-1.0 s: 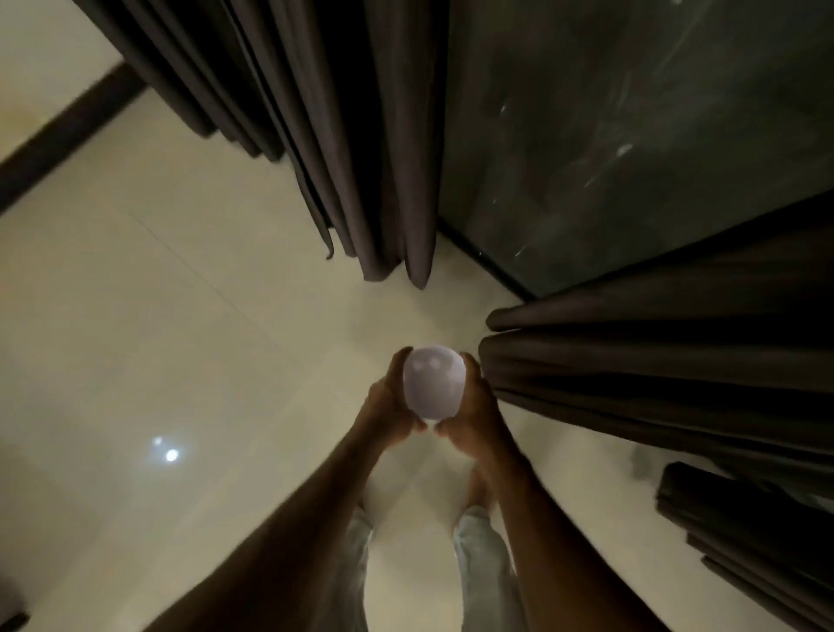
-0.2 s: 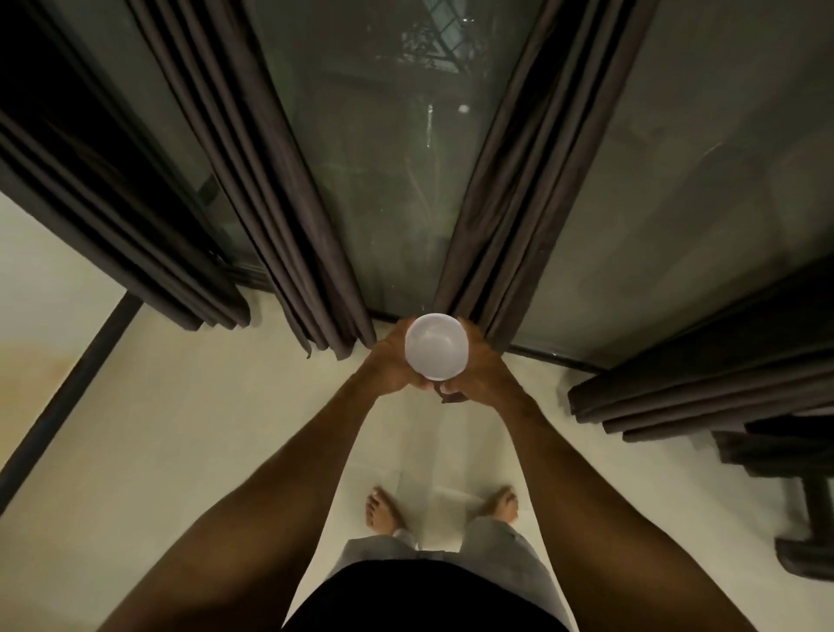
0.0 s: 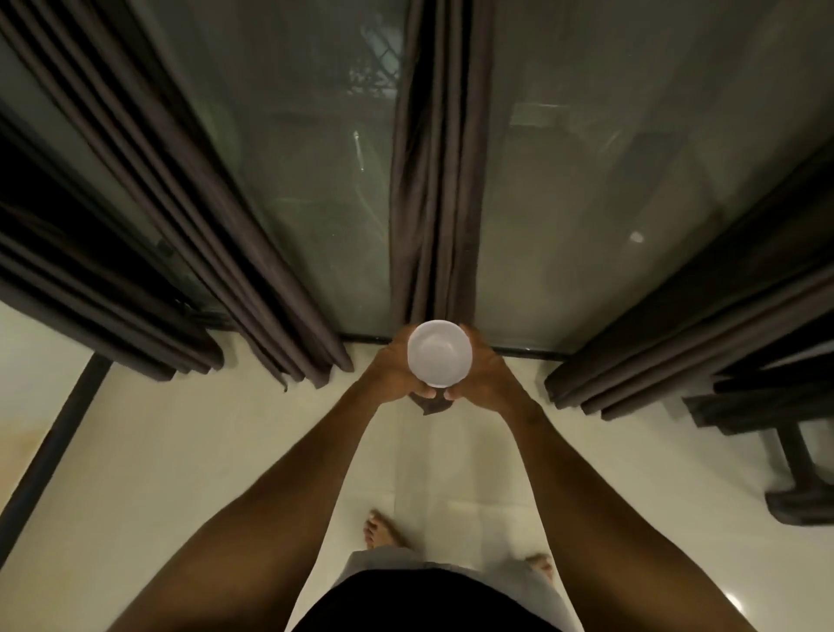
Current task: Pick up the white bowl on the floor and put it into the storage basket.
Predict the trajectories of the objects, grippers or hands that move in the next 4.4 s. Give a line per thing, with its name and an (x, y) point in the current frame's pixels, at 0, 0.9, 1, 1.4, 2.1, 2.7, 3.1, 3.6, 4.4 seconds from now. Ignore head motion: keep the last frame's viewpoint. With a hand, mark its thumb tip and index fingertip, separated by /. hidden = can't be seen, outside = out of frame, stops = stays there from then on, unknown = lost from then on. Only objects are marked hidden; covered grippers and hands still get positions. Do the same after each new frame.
white bowl: (439, 353) outside outside outside outside outside outside outside outside
left hand: (438, 395)/(433, 336) outside outside outside outside outside outside outside outside
right hand: (439, 394)/(448, 335) outside outside outside outside outside outside outside outside

